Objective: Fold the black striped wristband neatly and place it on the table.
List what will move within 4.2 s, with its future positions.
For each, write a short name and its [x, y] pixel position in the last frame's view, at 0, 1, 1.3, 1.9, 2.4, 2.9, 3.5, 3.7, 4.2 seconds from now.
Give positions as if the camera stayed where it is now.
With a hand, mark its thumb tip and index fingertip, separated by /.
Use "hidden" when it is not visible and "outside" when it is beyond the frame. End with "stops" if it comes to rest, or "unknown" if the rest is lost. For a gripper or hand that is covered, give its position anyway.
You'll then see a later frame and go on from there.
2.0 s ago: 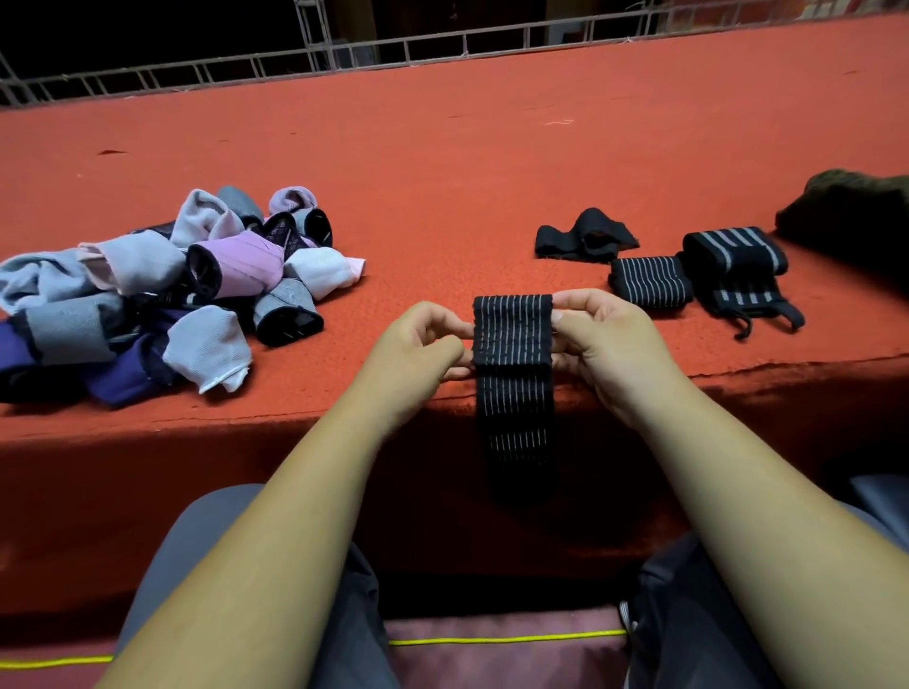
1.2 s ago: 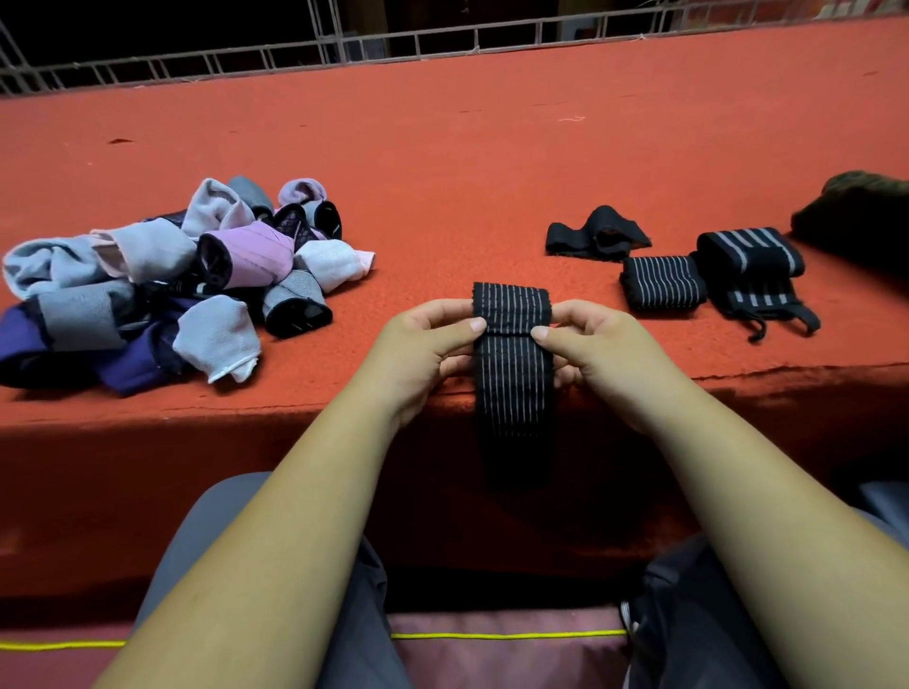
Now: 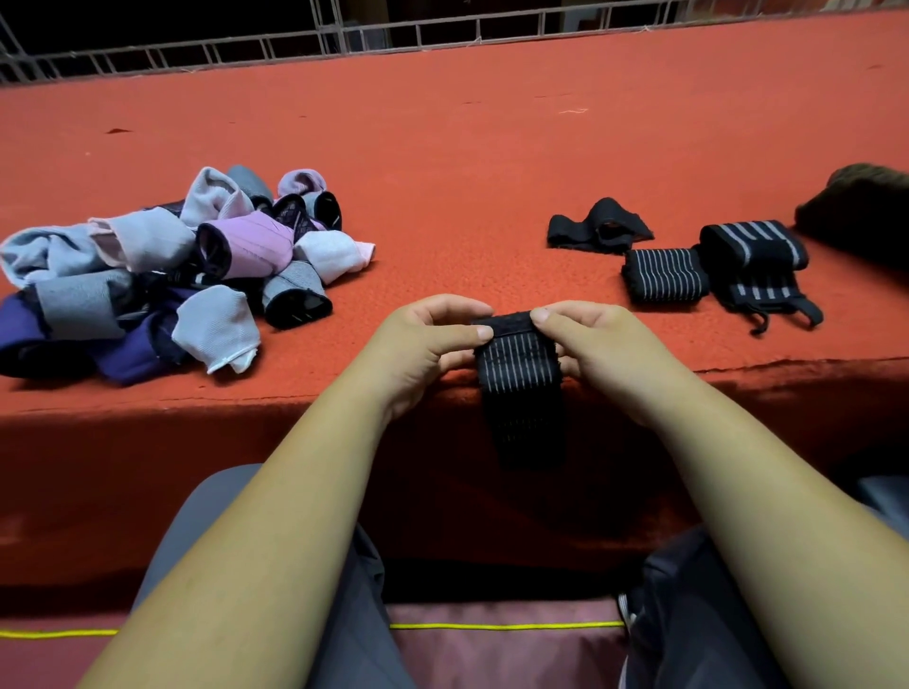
black striped wristband: [518, 369] [511, 348] [519, 353] [507, 369] [516, 361] [493, 340] [502, 324] [508, 321] [505, 313]
left hand: [488, 338]/[489, 317] [482, 318]/[486, 306] [493, 335]/[500, 319] [477, 330]/[479, 309] [484, 308]/[483, 316] [474, 316]/[470, 298] [479, 322]/[472, 307] [483, 323]/[481, 313] [478, 327]/[484, 314]
right hand: [537, 316]/[521, 329] [533, 323]/[527, 336] [536, 318]/[528, 327] [543, 333]/[521, 319] [547, 328]/[533, 314] [526, 320]/[515, 326] [530, 324]/[517, 316] [536, 317]/[523, 309] [545, 325]/[526, 303]

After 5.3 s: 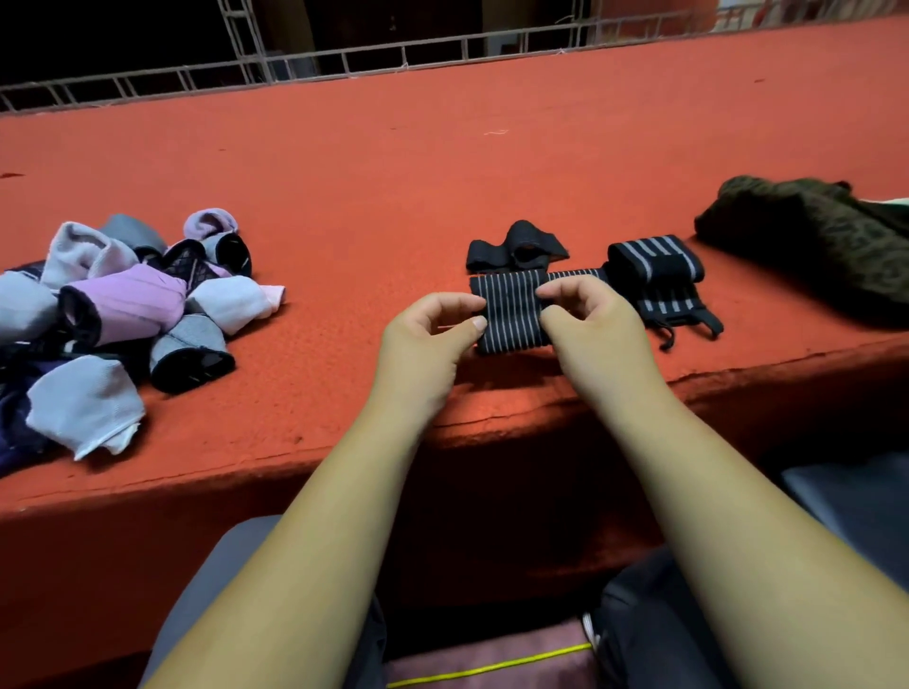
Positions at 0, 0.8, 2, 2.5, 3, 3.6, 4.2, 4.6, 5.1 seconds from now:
black striped wristband: [510, 310] [572, 292] stops
black wristband with thin stripes: [517, 249] [517, 249] [517, 249] [517, 249] [433, 336] [444, 339] [420, 349] [484, 473] [452, 418]
left hand: [477, 328]/[482, 311] [545, 330]/[557, 285] [473, 303]/[474, 283] [468, 286]/[473, 264] [378, 356]/[388, 367] [398, 330]/[397, 310] [368, 330]/[365, 311] [349, 465]/[387, 459] [385, 383]/[382, 400]
right hand: [551, 315]/[539, 296] [591, 317]/[590, 277] [554, 315]/[533, 312] [511, 339]/[494, 340] [471, 336]/[469, 330] [447, 350]/[452, 339] [462, 332]/[458, 337] [477, 319]/[465, 325] [439, 338]/[430, 346]

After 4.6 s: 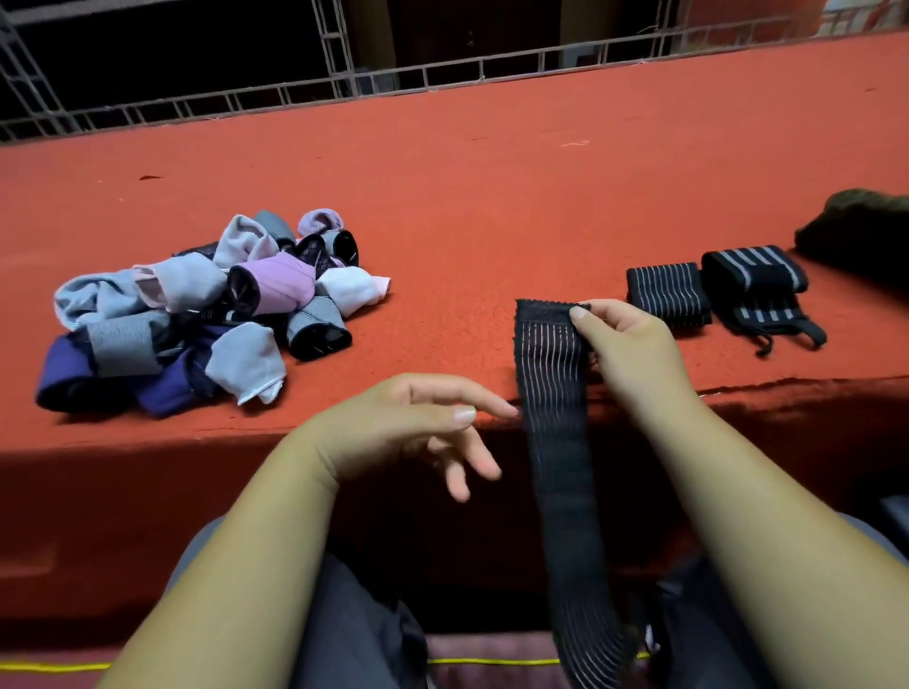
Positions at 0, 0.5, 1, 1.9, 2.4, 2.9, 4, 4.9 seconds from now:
black wristband with thin stripes: [562, 462] [535, 406] [522, 397] [528, 408] [526, 403] [525, 404] [521, 408] [522, 396]
left hand: [474, 422]/[503, 422] [494, 361]/[489, 376] [505, 345]/[510, 318] [484, 351]/[510, 339] [504, 352]/[511, 328] [514, 370]/[500, 328] [481, 373]/[507, 346] [493, 327]/[492, 319]
right hand: [578, 312]/[565, 317] [546, 325]/[535, 333] [549, 341]/[539, 341] [553, 341]/[539, 343] [546, 358]/[538, 327] [539, 356]/[541, 360] [539, 393]/[539, 385] [542, 370]/[532, 359]

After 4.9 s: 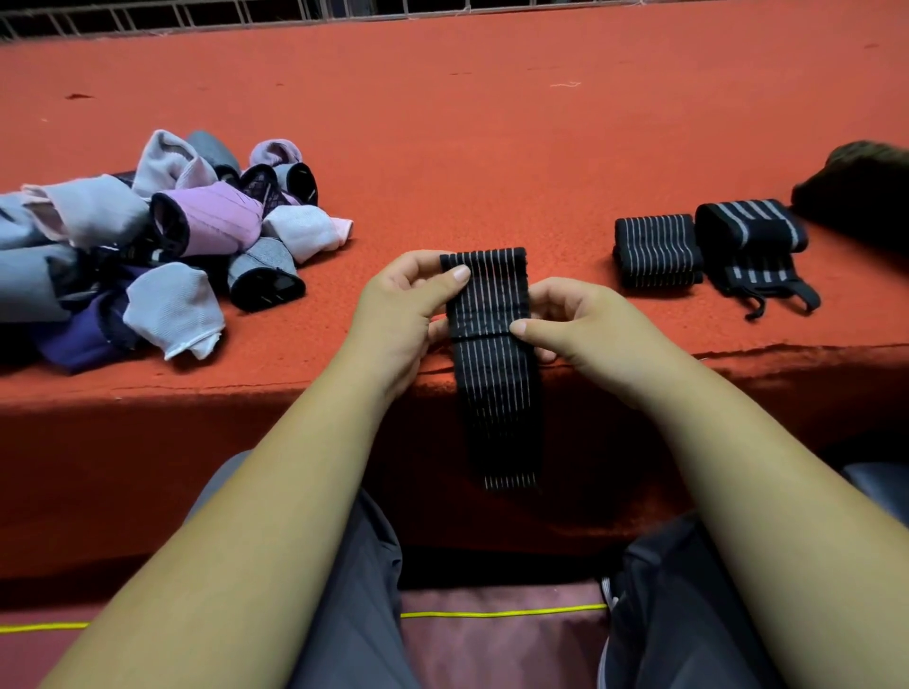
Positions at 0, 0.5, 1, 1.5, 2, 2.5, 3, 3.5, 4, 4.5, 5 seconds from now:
black wristband with thin stripes: [494, 358] [498, 345] [508, 368] [504, 363] [505, 356] [506, 345] [510, 338] [511, 322] [505, 338] [503, 300] [505, 273]
left hand: [465, 278]/[464, 269] [474, 312]/[477, 287] [455, 305]/[480, 291] [489, 314]/[488, 296] [478, 296]/[480, 285] [478, 304]/[484, 293] [482, 315]/[485, 295] [468, 308]/[478, 278] [475, 300]/[477, 283] [477, 297]/[476, 283] [480, 310]/[487, 283]
right hand: [518, 329]/[508, 316] [523, 309]/[511, 306] [542, 322]/[513, 308] [523, 311]/[513, 310] [521, 315]/[512, 311] [520, 316]/[511, 308] [523, 313]/[510, 302] [539, 305]/[513, 282] [519, 311]/[510, 284] [522, 303]/[515, 301] [537, 296]/[522, 271]

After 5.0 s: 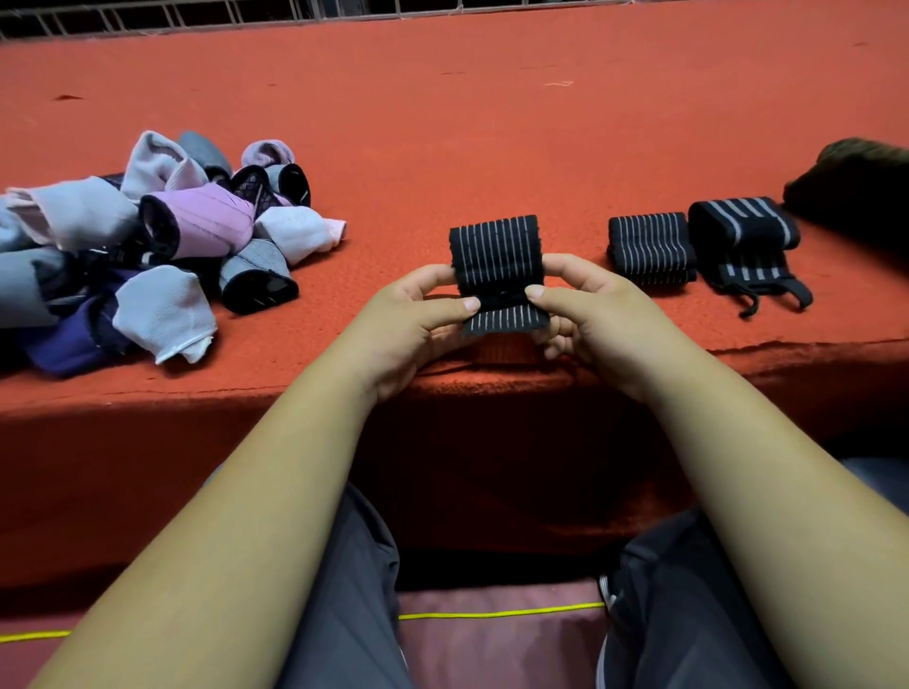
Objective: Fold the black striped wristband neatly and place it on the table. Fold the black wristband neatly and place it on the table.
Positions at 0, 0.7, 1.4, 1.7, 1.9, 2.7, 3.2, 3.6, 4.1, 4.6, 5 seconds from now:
black wristband with thin stripes: [498, 273] [519, 301] [655, 219] [648, 237] [651, 232] stops
black and grey patterned support sleeve: [257, 274] [257, 274] [257, 274] [257, 274] [257, 274] [257, 274] [257, 274] [269, 269] [399, 291] [417, 291] [421, 296]
left hand: [474, 311]/[481, 283] [486, 300]/[468, 290] [621, 282]/[624, 214] [622, 281]/[627, 232] [626, 268]/[626, 228] [567, 295]/[580, 256] [316, 302]/[334, 278] [266, 321]/[265, 297] [367, 291]/[375, 273] [383, 288]/[382, 277] [385, 299]/[399, 280]
right hand: [531, 296]/[515, 271] [548, 287]/[571, 270] [680, 250]/[680, 198] [668, 262]/[667, 228] [671, 252]/[675, 219] [667, 248]/[658, 230] [470, 287]/[452, 282] [415, 313]/[396, 309] [398, 302]/[396, 288] [420, 309]/[434, 254] [429, 303]/[419, 298]

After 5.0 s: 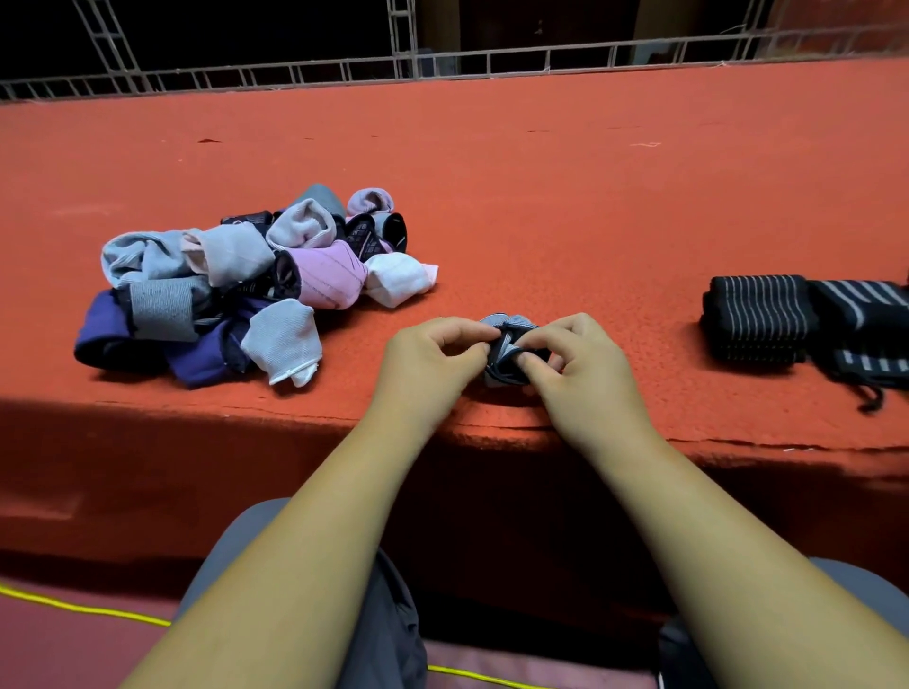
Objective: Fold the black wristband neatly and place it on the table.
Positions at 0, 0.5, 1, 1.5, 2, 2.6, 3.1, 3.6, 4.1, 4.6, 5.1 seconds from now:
black and grey patterned support sleeve: [508, 349] [515, 304] [511, 368] [496, 423] [519, 442] [498, 466] [483, 463] [532, 431] [533, 420] [533, 403] [536, 409]
left hand: [478, 350]/[495, 334] [420, 321]/[437, 301] [404, 310]/[402, 291] [472, 335]/[485, 303] [473, 348]/[497, 325] [504, 335]/[507, 346] [493, 316]/[497, 324] [504, 327]/[509, 326] [507, 334]/[507, 321] [507, 347]/[509, 339] [496, 370]/[511, 342]
right hand: [520, 358]/[511, 353] [609, 302]/[609, 294] [635, 305]/[629, 368] [526, 371]/[519, 366] [538, 359]/[538, 340] [516, 390]/[517, 385] [529, 375]/[519, 360] [546, 361]/[544, 350] [552, 353]/[554, 348] [557, 354]/[549, 359] [581, 372]/[557, 350]

